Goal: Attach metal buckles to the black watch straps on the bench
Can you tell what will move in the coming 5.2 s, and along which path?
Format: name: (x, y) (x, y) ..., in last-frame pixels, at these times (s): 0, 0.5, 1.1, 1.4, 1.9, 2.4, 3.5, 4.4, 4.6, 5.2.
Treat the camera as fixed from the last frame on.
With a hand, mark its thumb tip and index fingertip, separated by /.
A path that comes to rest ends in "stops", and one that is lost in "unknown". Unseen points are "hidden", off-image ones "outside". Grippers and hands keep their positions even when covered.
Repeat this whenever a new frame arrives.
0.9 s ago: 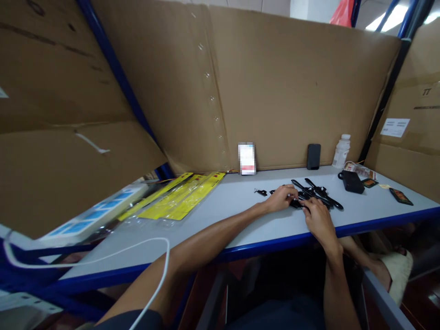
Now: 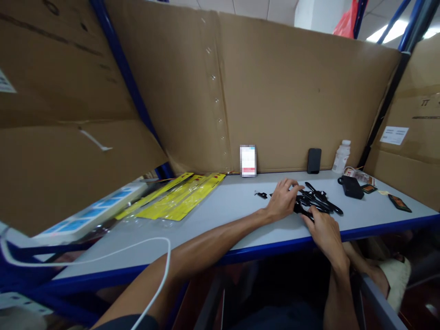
black watch strap: (300, 209) (336, 197) (332, 199) stops
black watch strap: hidden (306, 200) (305, 201) (304, 201) (304, 203) (301, 201) (301, 202) (296, 208) stops
square metal buckle: (272, 195) (272, 195) (272, 195) (272, 195) (272, 195) (272, 195) (279, 196) (293, 201) (293, 203) hidden
left hand: (294, 193)/(304, 187) (294, 203)/(301, 193) (292, 204)/(302, 201) (293, 205)/(302, 203) (299, 207)/(306, 201) (268, 185)/(269, 187) (280, 198)/(281, 195) (295, 200)/(298, 198) (295, 201)/(297, 201) (296, 214)/(300, 205)
right hand: (304, 215)/(308, 214) (340, 207)/(344, 210) (343, 208)/(342, 206) (340, 208)/(335, 203) (342, 204)/(341, 199) (320, 202)/(316, 201) (315, 212)/(311, 207) (308, 214)/(303, 209) stops

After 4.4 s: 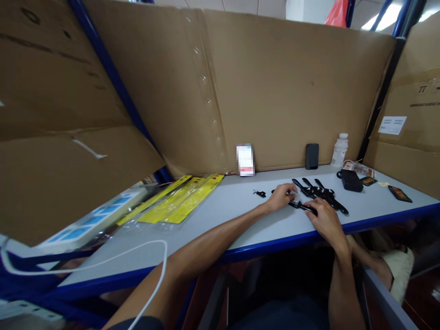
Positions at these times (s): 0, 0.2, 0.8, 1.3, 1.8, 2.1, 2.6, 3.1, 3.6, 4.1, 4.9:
small black clasp piece: (261, 193) (261, 193) (261, 193) (261, 193) (262, 194) (263, 194) (264, 195) (260, 187) (273, 179) (287, 187) (288, 190)
left hand: (294, 196)/(297, 194) (294, 197)/(296, 197) (295, 211)/(299, 201) (295, 209)/(300, 199) (272, 195)/(275, 188) (272, 190)/(273, 190) (262, 199)/(263, 193) (258, 191)/(258, 194) (275, 180)/(270, 185) (287, 186)/(284, 188) (287, 189)/(287, 186)

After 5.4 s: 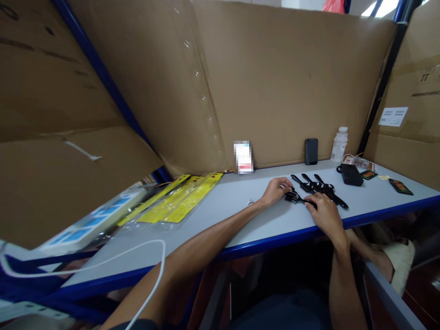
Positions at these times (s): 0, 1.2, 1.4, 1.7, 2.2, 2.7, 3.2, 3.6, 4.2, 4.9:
left hand: (291, 189)/(291, 188) (288, 201)/(297, 198) (288, 198)/(297, 198) (288, 201)/(293, 197) (286, 201)/(294, 197) (287, 199)/(295, 197) (289, 201)/(296, 196) (291, 190)/(296, 185) (249, 210)/(255, 200) (249, 200)/(252, 203)

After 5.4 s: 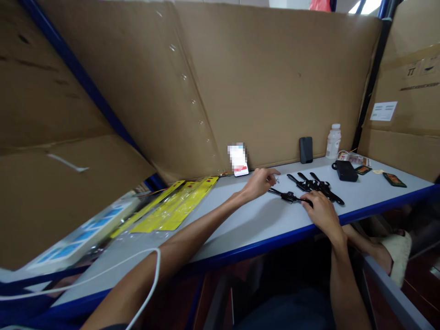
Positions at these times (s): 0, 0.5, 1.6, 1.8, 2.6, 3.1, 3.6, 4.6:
left hand: (270, 183)/(280, 179) (282, 193)/(290, 190) (291, 191)/(292, 195) (290, 191)/(291, 195) (292, 193)/(292, 197) (287, 192)/(292, 192) (291, 192)/(292, 195) (285, 192)/(291, 192)

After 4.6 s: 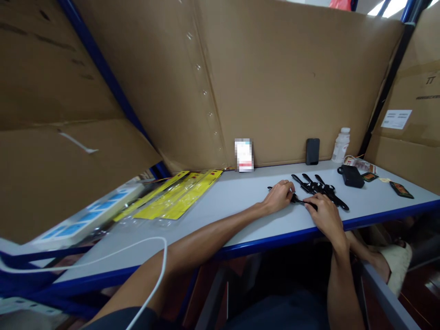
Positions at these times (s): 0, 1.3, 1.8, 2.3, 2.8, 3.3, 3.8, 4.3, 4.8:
left hand: (289, 193)/(295, 193) (293, 193)/(295, 195) (292, 194)/(298, 195) (292, 195)/(302, 193) (294, 195)/(300, 197) (289, 196)/(301, 195) (287, 195)/(301, 191) (294, 195)/(303, 191) (293, 196)/(304, 187)

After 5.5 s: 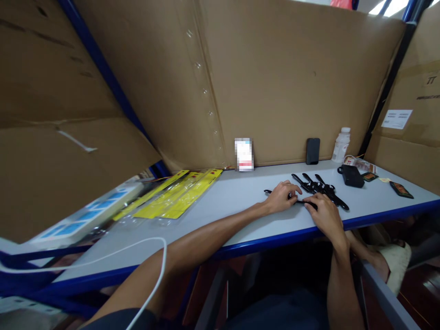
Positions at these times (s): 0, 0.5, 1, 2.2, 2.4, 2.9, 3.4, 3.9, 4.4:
left hand: (294, 197)/(302, 196) (291, 194)/(299, 193) (292, 194)/(299, 193) (293, 194)/(298, 194) (292, 193)/(297, 194) (289, 195)/(299, 196) (294, 195)/(294, 195) (287, 193)/(289, 195) (291, 201)/(288, 196)

